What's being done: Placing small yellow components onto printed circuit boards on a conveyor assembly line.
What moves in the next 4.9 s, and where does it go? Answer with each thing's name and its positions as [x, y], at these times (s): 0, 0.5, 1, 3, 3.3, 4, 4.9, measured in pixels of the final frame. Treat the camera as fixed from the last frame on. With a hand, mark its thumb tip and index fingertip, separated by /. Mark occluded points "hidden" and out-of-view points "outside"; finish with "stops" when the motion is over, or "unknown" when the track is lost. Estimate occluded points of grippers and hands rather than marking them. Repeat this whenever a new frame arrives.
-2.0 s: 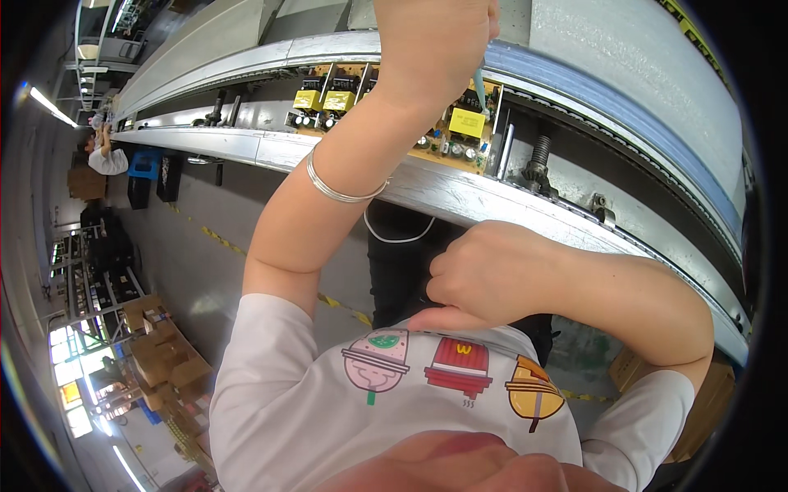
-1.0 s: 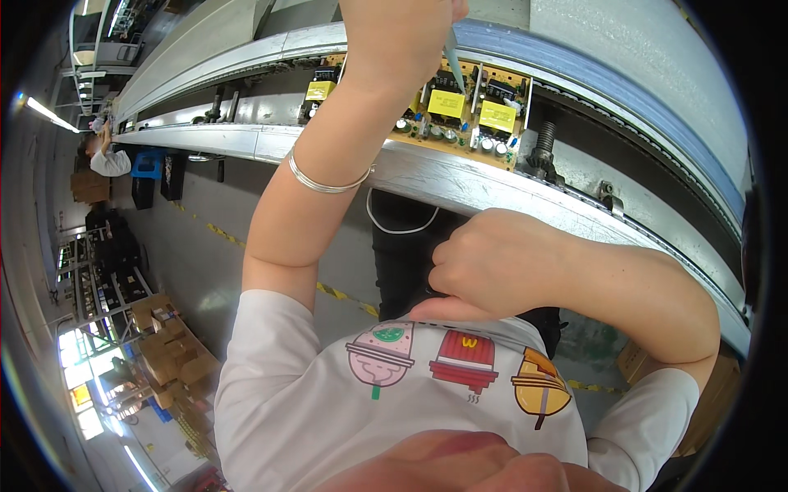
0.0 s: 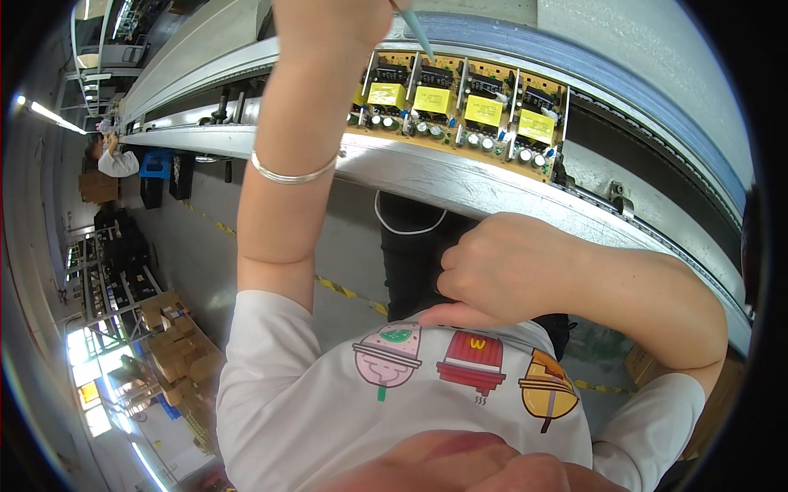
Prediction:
glue dispenser syringe with blue tip: [412, 22] [446, 50] [455, 53] [413, 45] [423, 46] [432, 26] outside
circuit board panel with yellow transformers: [432, 103] [432, 103] [432, 103] [432, 103] [432, 103] [432, 103] [717, 234]

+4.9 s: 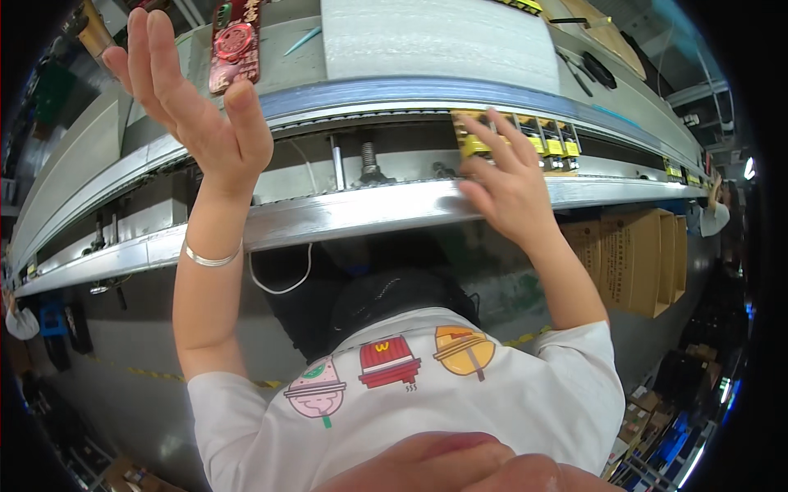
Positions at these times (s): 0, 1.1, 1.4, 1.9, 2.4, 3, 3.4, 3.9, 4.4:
circuit board panel with yellow transformers: [529, 143] [634, 157] stops
left hand: [255, 79]/[184, 16] [387, 96]/[409, 69] [395, 96]/[409, 67] [390, 83]/[406, 45] [411, 83]/[453, 40] [412, 83]/[456, 33] [406, 80]/[443, 38] [404, 85]/[438, 38] [410, 85]/[435, 33]
right hand: [458, 180]/[472, 174] [307, 133]/[338, 115] [313, 129]/[352, 117] [348, 96]/[356, 98] [356, 124]/[364, 107] [374, 103]/[379, 91] [374, 44]/[367, 11] [369, 41]/[353, 36] [378, 30]/[361, 30]

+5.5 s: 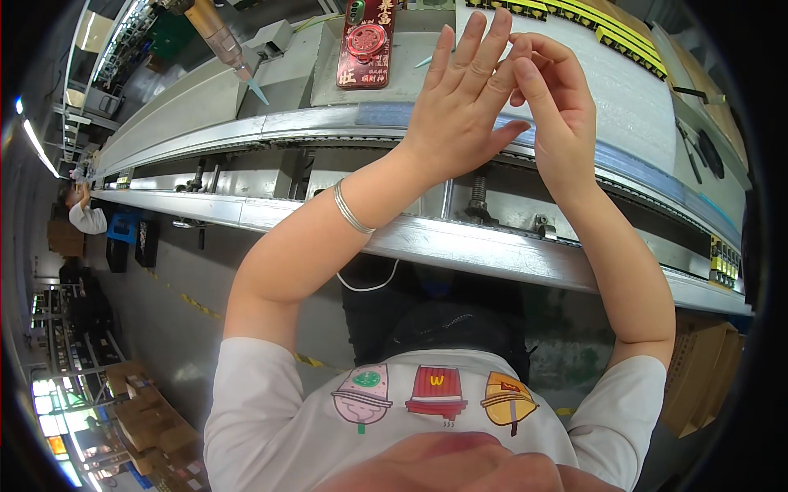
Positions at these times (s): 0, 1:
left hand: [523, 120]/[526, 45] [517, 130]/[550, 83]

